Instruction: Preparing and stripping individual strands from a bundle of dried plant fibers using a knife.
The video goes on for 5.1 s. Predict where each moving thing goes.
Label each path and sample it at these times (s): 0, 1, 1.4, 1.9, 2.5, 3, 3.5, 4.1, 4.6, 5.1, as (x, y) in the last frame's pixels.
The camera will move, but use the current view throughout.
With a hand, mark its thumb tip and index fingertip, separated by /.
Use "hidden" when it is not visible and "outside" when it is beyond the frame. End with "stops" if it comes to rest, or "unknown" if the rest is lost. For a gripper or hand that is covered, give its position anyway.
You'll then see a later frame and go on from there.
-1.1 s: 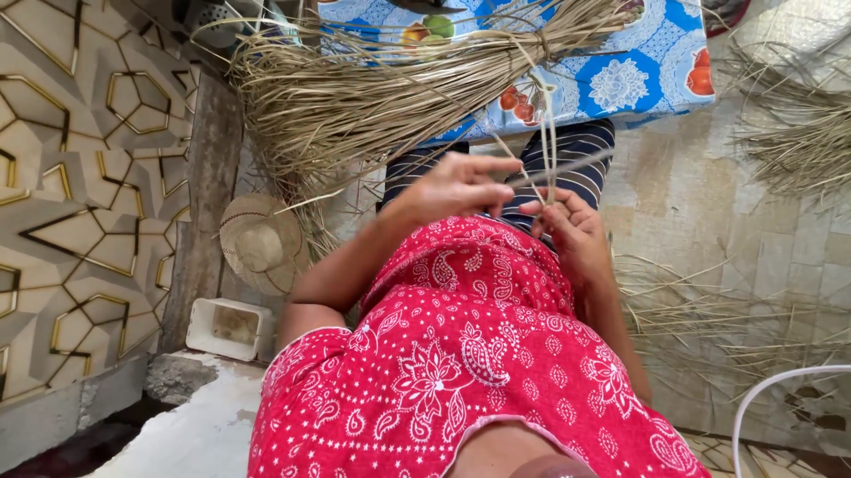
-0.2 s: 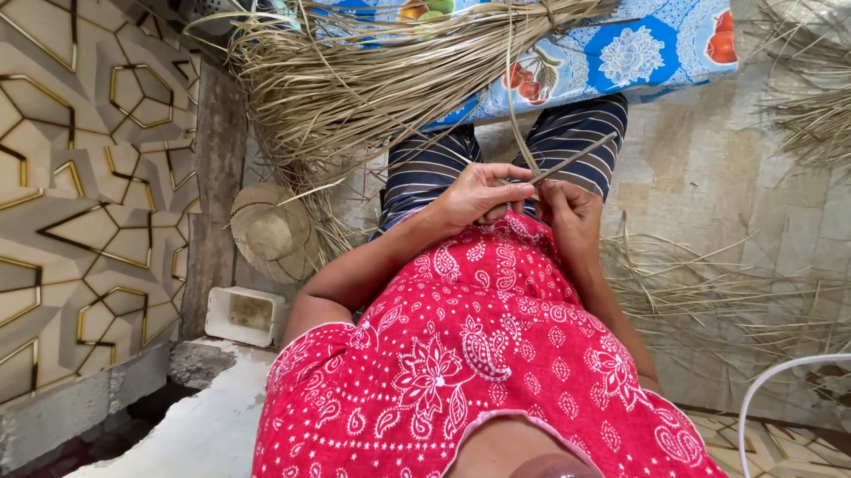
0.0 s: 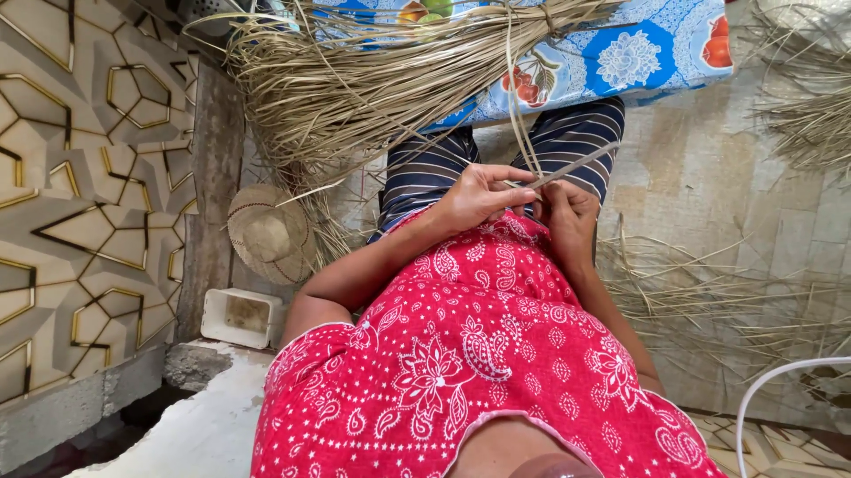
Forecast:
long knife with dark handle: (548, 178) (453, 42) (486, 104) (524, 175) (521, 128) (305, 50) (544, 154) (319, 43) (482, 156) (547, 154)
few thin dried fiber strands: (519, 126) (536, 138) (596, 112) (546, 110) (511, 115) (475, 90) (517, 111) (500, 96) (527, 94) (510, 110)
left hand: (529, 194)/(536, 174) (445, 60)/(451, 54) (365, 5)/outside (517, 192)/(520, 185) (511, 137)/(499, 164) (310, 20)/(330, 25) (534, 166)/(538, 185) (340, 0)/(342, 30) (466, 159)/(471, 175) (536, 159)/(536, 173)
right hand: (546, 181)/(536, 208) (585, 230)/(574, 235) (639, 193)/(622, 201) (577, 170)/(563, 175) (543, 187)/(533, 191) (619, 192)/(610, 194) (543, 177)/(535, 180) (594, 187)/(587, 193) (584, 147)/(562, 169) (551, 168)/(543, 197)

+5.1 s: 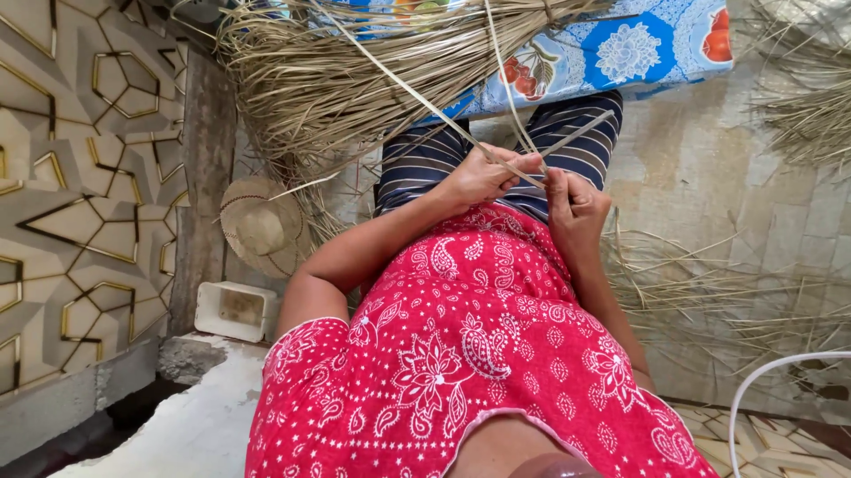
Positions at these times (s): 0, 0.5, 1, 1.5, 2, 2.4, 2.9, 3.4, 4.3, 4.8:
long knife with dark handle: (548, 151) (528, 108) (345, 25) (516, 153) (555, 168) (450, 41) (462, 132) (538, 173) outside (522, 150)
few thin dried fiber strands: (512, 106) (506, 104) (476, 96) (502, 101) (501, 114) (480, 101) (530, 96) (503, 114) (546, 82) (618, 96)
left hand: (537, 156)/(537, 171) (509, 117)/(511, 134) outside/(363, 6) (495, 144)/(504, 168) (551, 164)/(535, 194) (434, 41)/(459, 68) (459, 141)/(461, 147) (513, 179)/(532, 179) outside (528, 175)/(529, 182)
right hand: (553, 167)/(543, 196) (560, 190)/(555, 221) (595, 216)/(589, 229) (573, 169)/(563, 197) (555, 193)/(556, 226) (593, 210)/(585, 215) (605, 165)/(586, 192) (551, 178)/(545, 210) (689, 221)/(678, 223) (621, 159)/(604, 159)

